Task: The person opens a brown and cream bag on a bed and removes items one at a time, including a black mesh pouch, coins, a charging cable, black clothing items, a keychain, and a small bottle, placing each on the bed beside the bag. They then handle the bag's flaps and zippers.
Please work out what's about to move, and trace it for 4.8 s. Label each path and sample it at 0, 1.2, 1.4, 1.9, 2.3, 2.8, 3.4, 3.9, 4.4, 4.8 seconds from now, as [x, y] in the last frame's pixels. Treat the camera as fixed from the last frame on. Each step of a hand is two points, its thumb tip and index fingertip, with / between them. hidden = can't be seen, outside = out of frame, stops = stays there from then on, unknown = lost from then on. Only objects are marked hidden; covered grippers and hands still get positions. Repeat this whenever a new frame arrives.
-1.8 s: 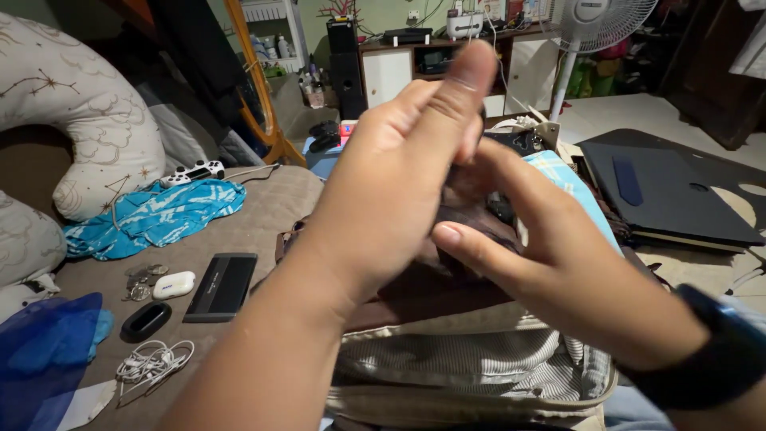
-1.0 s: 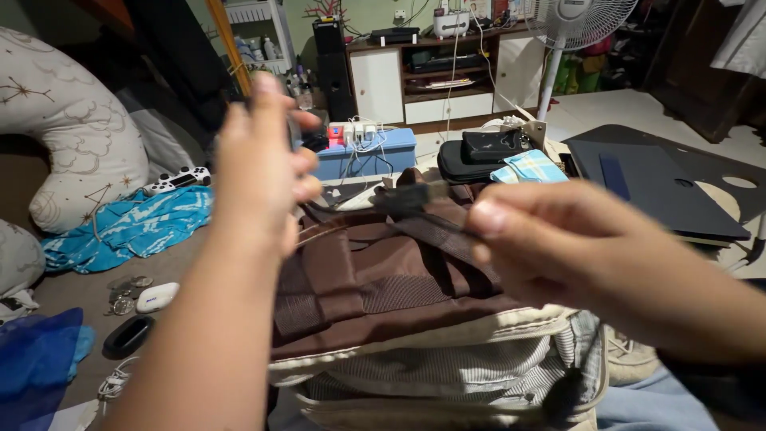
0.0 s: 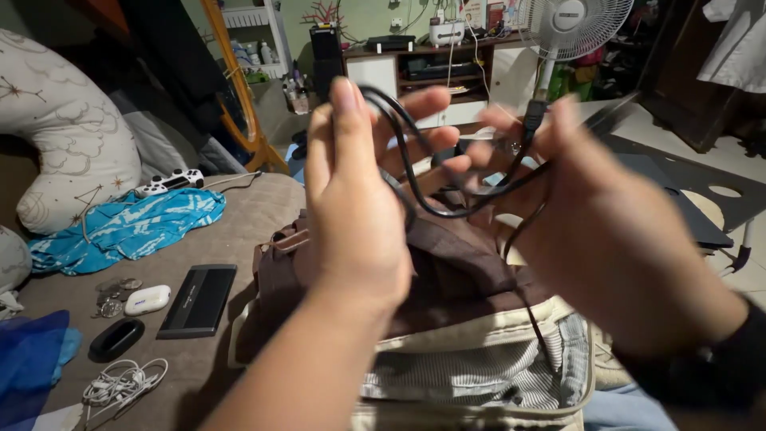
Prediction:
black charging cable: [449, 206] [526, 182] [474, 214] [436, 181] [429, 165] [419, 100] [419, 62] [462, 133] [418, 131] [445, 164]
left hand: [345, 104]/[389, 121] [572, 159]/[554, 154] [531, 194]/[522, 206] [492, 149]/[472, 177] [494, 147]/[464, 155] [382, 123]/[375, 148] [354, 50]/[375, 87] [352, 127]/[320, 161] [362, 113]/[366, 122] [443, 71]/[483, 135]
right hand: [573, 103]/[481, 131] [602, 33]/[587, 59] [571, 86]/[556, 101] [522, 153]/[505, 114] [507, 166]/[516, 168] [612, 116]/[620, 116] [592, 128]/[618, 139] [604, 152]/[622, 158] [492, 287]/[490, 264] [488, 229]/[442, 223]

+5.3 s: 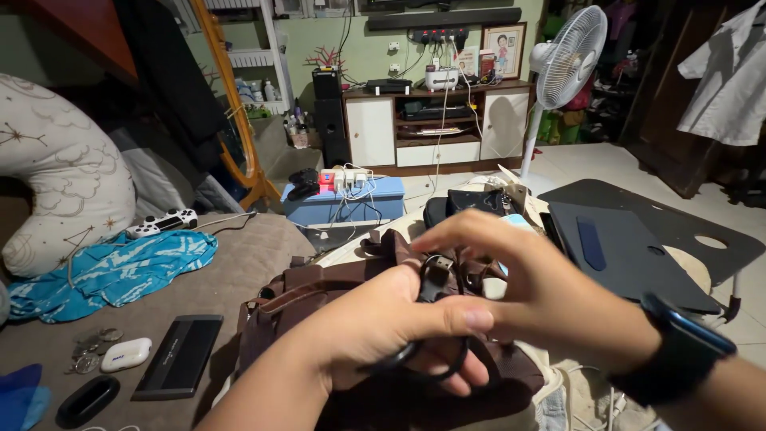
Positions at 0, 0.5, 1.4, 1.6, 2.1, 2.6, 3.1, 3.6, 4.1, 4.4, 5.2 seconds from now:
black charging cable: [429, 323] [393, 264] outside outside outside outside stops
brown and cream bag: [389, 389] [389, 389] [389, 389] [389, 389] [389, 389] [389, 389] [389, 389] [389, 389] [389, 389] [382, 407] [398, 381]
left hand: [478, 311]/[472, 311] [410, 232]/[415, 237] outside [7, 362]/[4, 371] [87, 415]/[5, 425] [49, 329]/[34, 318] [296, 196]/[336, 194] [375, 330]/[394, 298] outside/[402, 354] outside [407, 423]/[413, 401]
right hand: [450, 321]/[421, 248] [450, 229]/[409, 220] [369, 236]/[337, 233] [374, 242]/[341, 236] [338, 256]/[306, 250] [346, 253]/[309, 245] [577, 211]/[521, 191] [602, 236]/[555, 213] [566, 251]/[520, 230] [496, 354]/[466, 352] outside/[413, 378]

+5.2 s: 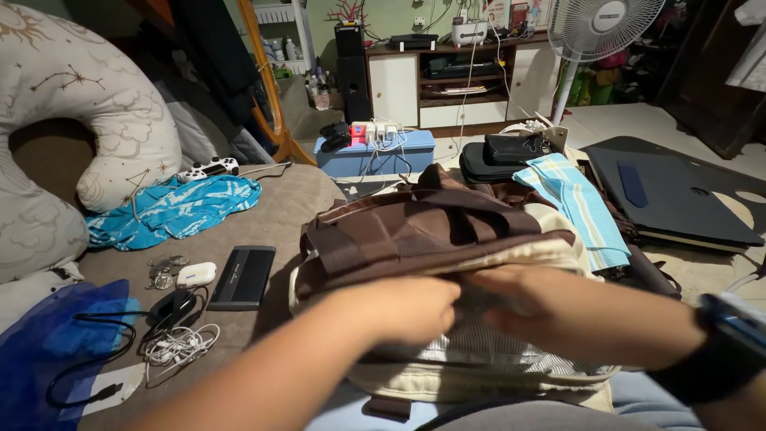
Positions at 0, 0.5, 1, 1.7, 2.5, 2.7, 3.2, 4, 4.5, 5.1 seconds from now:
brown and cream bag: [449, 275] [455, 238] [465, 242] [474, 255] [472, 266] [457, 300] stops
black sock: hidden [461, 245] [461, 245] [452, 235] [491, 144] [550, 173] [517, 139] [514, 172] [461, 192] [565, 146]
left hand: [453, 316]/[456, 304] [443, 133]/[443, 118] [461, 148]/[458, 131] [470, 160]/[463, 143] [487, 122]/[505, 167] [449, 46]/[559, 171] [536, 164]/[544, 187] [403, 199]/[401, 207] [366, 137]/[379, 153] [524, 47]/[517, 60]
right hand: [483, 321]/[459, 279] [472, 380]/[466, 330] [474, 235]/[473, 232] [467, 244]/[460, 235] [543, 100]/[531, 106] [615, 11]/[593, 24] [611, 69]/[570, 84] [628, 116]/[592, 103] [587, 183]/[558, 200] [666, 197]/[633, 214]

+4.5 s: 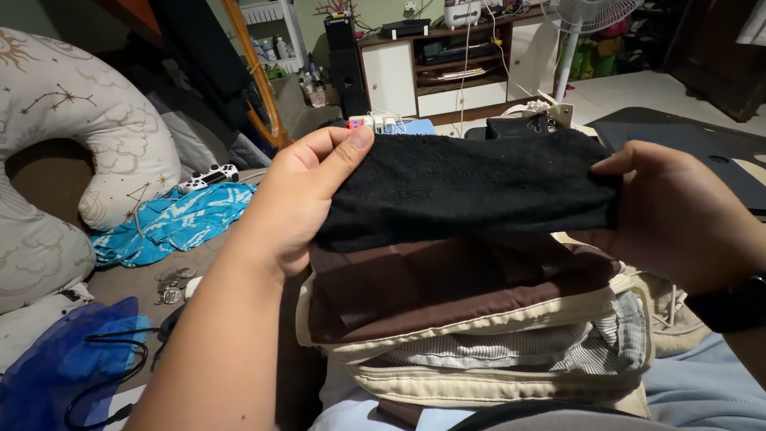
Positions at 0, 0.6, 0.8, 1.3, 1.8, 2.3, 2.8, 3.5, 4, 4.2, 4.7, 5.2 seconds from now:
brown and cream bag: [473, 305] [473, 305] [473, 305] [473, 305] [473, 305] [473, 305] [473, 305] [473, 305] [462, 272] [462, 273] [462, 271] [479, 236]
black sock: [467, 186] [580, 124] [629, 132] [605, 202] [600, 204] [606, 200] stops
left hand: [361, 134]/[377, 149] [526, 19]/[519, 34] [598, 37]/[586, 43] [585, 149]/[585, 149] [583, 150]/[577, 151] [514, 65]/[522, 83] [310, 116]/[339, 118] [454, 316]/[447, 308] [472, 358]/[466, 322] [473, 355]/[468, 329] [472, 343]/[463, 322] [446, 144]/[446, 122]
right hand: [603, 163]/[572, 182] [693, 172]/[656, 192] [714, 201]/[693, 215] [638, 258]/[640, 248] [628, 259]/[651, 237] [665, 167]/[661, 145] [560, 91]/[536, 77] [543, 343]/[501, 334] [496, 361]/[465, 317] [525, 362]/[493, 325] [497, 340]/[477, 305] [506, 364]/[479, 327]

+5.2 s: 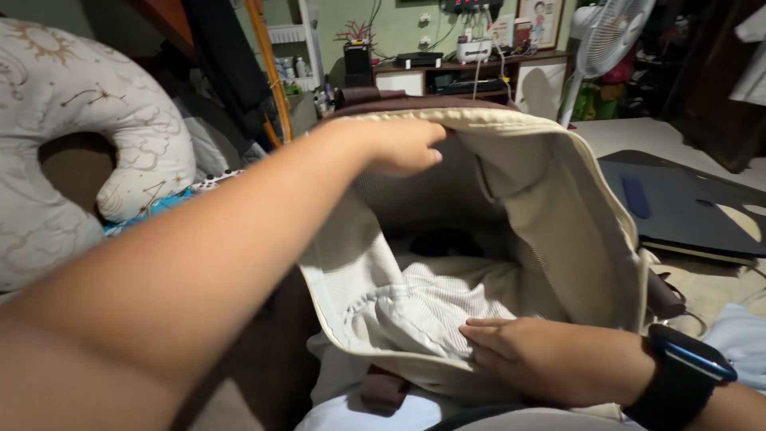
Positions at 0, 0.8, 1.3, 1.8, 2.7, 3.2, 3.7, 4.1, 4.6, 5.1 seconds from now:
brown and cream bag: [467, 251] [479, 256] [477, 254] [487, 255] [492, 258] [476, 268] [470, 322] [465, 306] stops
black sock: [445, 243] [445, 243] [445, 243] [423, 235] [426, 231] [436, 217] [482, 197] [461, 182] [476, 195] [449, 206]
left hand: [441, 162]/[442, 143] [446, 169]/[451, 139] [449, 178]/[453, 137] [446, 187]/[455, 140] [446, 182]/[455, 146] [432, 182]/[443, 158] [479, 212]/[511, 267] [401, 204]/[421, 217] [362, 194]/[364, 158] [345, 191]/[358, 145]
right hand: [478, 361]/[458, 329] [494, 343]/[469, 321] [464, 271]/[437, 240] [438, 236]/[419, 226] [436, 246]/[442, 226] [465, 234]/[437, 183] [525, 148]/[503, 136] [550, 164]/[513, 175] [582, 183]/[535, 189] [564, 224]/[556, 165]

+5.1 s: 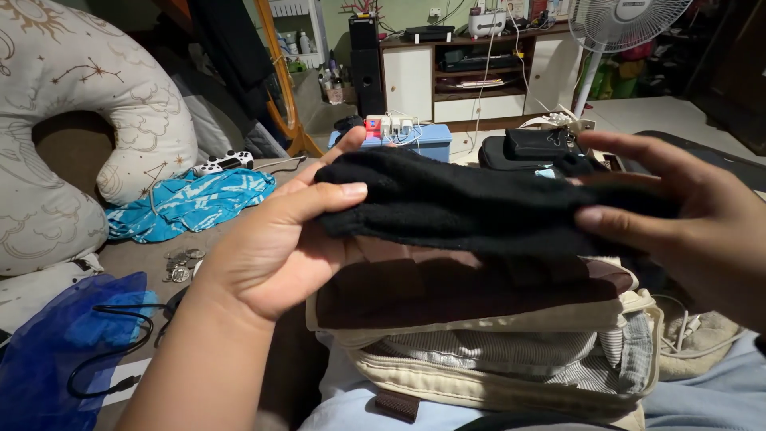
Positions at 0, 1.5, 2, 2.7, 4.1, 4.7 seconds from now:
black sock: [479, 206] [472, 220] [531, 197] [654, 210] [609, 199] [609, 199]
left hand: [355, 186]/[368, 132] [338, 157]/[340, 159] [442, 75]/[437, 74] [645, 92]/[639, 91] [610, 112]/[602, 114] [530, 52]/[524, 70]
right hand: [597, 219]/[588, 153] [593, 178]/[581, 181] [644, 209]/[631, 210] [741, 278]/[728, 273] [698, 223]/[694, 214] [720, 159]/[698, 166]

